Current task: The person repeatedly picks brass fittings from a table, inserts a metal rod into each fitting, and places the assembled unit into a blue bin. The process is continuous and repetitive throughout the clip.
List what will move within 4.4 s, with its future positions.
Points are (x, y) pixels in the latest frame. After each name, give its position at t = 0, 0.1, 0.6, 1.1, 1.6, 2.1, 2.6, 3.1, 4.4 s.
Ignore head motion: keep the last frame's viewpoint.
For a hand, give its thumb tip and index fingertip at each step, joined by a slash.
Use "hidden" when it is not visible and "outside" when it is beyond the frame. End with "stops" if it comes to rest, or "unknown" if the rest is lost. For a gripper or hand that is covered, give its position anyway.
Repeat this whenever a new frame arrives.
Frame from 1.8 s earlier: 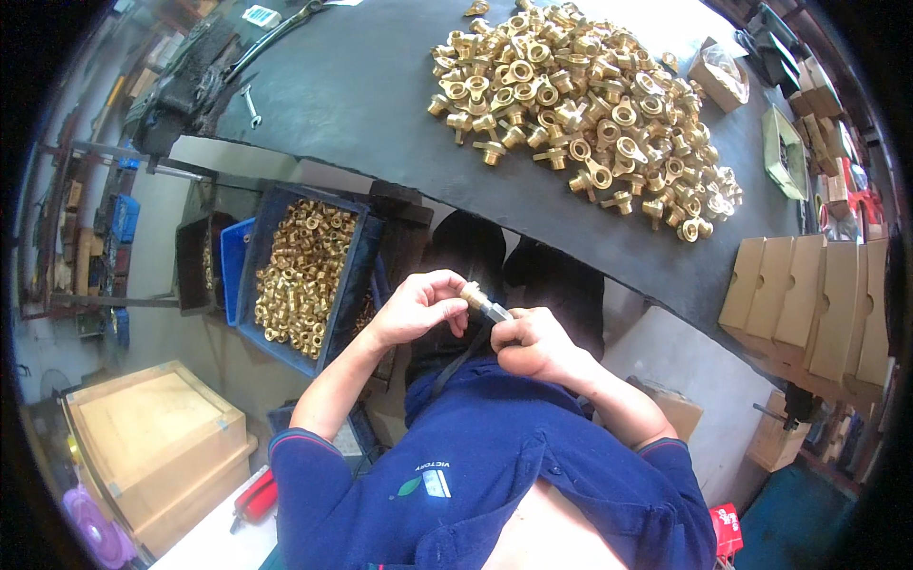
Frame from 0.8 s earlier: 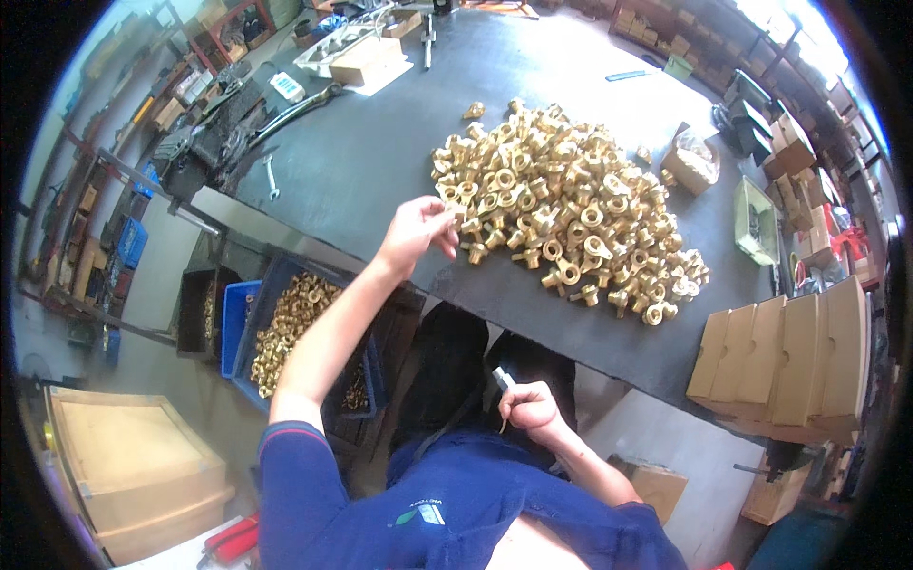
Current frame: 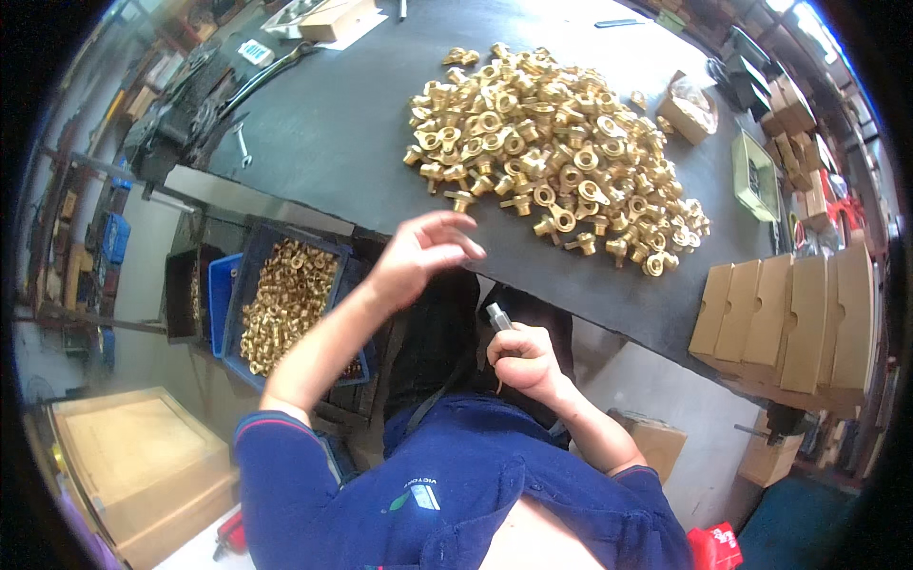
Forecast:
steel plug gauge rod: (499, 319) (491, 316) (485, 334) (485, 345) (483, 344) (480, 346) (470, 355) (453, 351) (519, 336)
brass fitting: hidden hidden hidden hidden hidden hidden (279, 332) (424, 334) (463, 58)
left hand: (462, 242)/(472, 222) (468, 273)/(483, 251) (459, 269)/(482, 263) (277, 322)/(275, 320) (285, 342)/(279, 337) (285, 349)/(284, 345) (285, 331)/(289, 329) (417, 333)/(426, 334) (469, 65)/(465, 53)
right hand: (498, 366)/(496, 361) (490, 363)/(488, 357) (513, 329)/(513, 355) (503, 372)/(497, 376) (501, 373)/(491, 374) (496, 374)/(488, 376) (487, 386)/(474, 389) (467, 391)/(460, 392) (528, 377)/(514, 375)

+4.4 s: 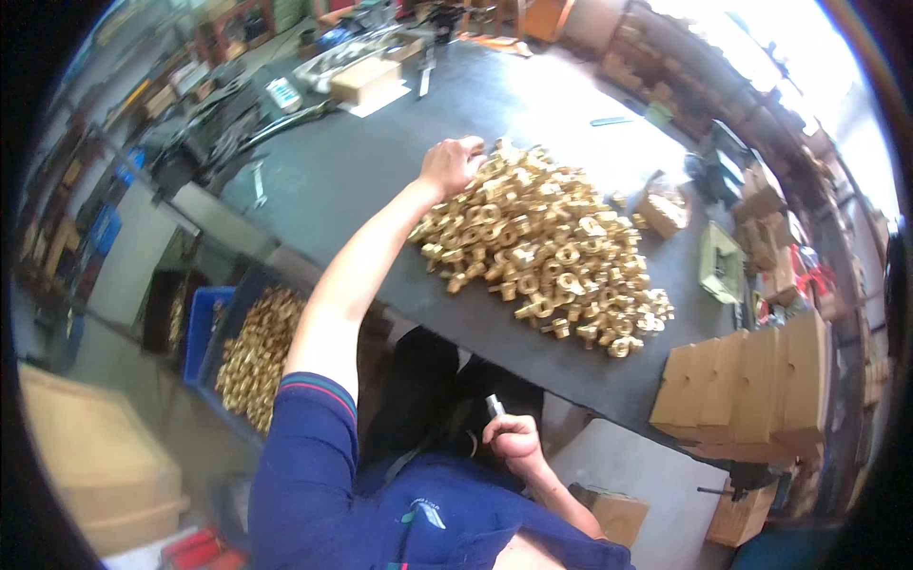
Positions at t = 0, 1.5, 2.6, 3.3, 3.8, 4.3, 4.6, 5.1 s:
steel plug gauge rod: (495, 408) (430, 408) (486, 403) (474, 409) (452, 414) (450, 417) (445, 418) (437, 424)
brass fitting: hidden (395, 380) (455, 162) hidden hidden hidden hidden hidden
brass fitting: hidden hidden hidden hidden hidden hidden (280, 376) (417, 405)
left hand: (483, 159)/(480, 146) (380, 375)/(394, 378) (455, 172)/(451, 168) (300, 261)/(300, 245) (276, 383)/(269, 379) (269, 396)/(266, 392) (286, 378)/(285, 375) (409, 411)/(417, 407)
right hand: (500, 444)/(487, 441) (441, 449)/(433, 446) (490, 441)/(481, 438) (483, 442)/(475, 440) (468, 448)/(458, 445) (465, 450)/(456, 449) (460, 452)/(446, 451) (446, 464)/(442, 460)

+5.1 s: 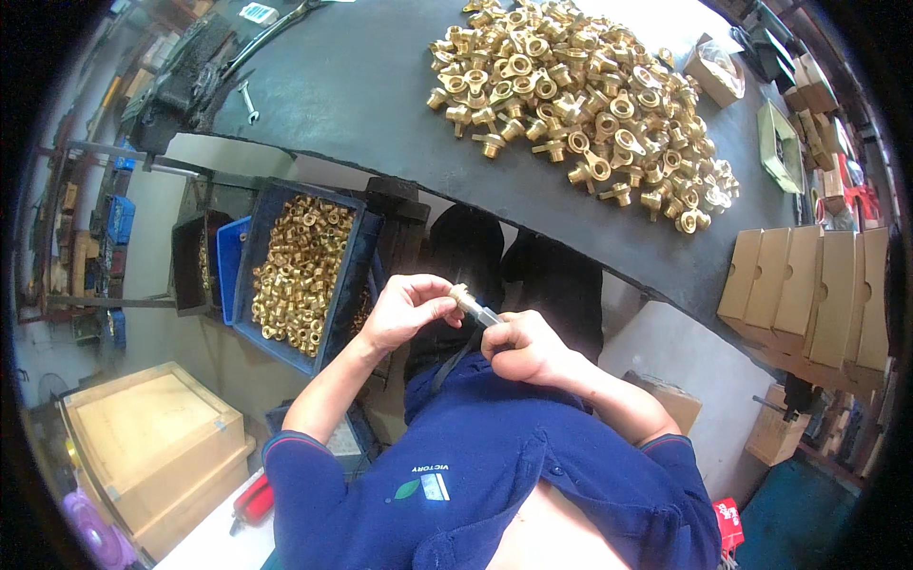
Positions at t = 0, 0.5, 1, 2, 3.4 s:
steel plug gauge rod: (486, 316) (503, 298) (550, 294) (508, 298) (491, 312)
brass fitting: (461, 296) (455, 233) (513, 5) hidden hidden
left hand: (453, 305)/(461, 298) (450, 237)/(457, 232) (513, 15)/(506, 6) (317, 311)/(316, 300) (328, 276)/(333, 269)
right hand: (500, 364)/(495, 360) (513, 342)/(505, 343) (555, 341)/(543, 337) (526, 341)/(512, 338) (505, 355)/(496, 352)

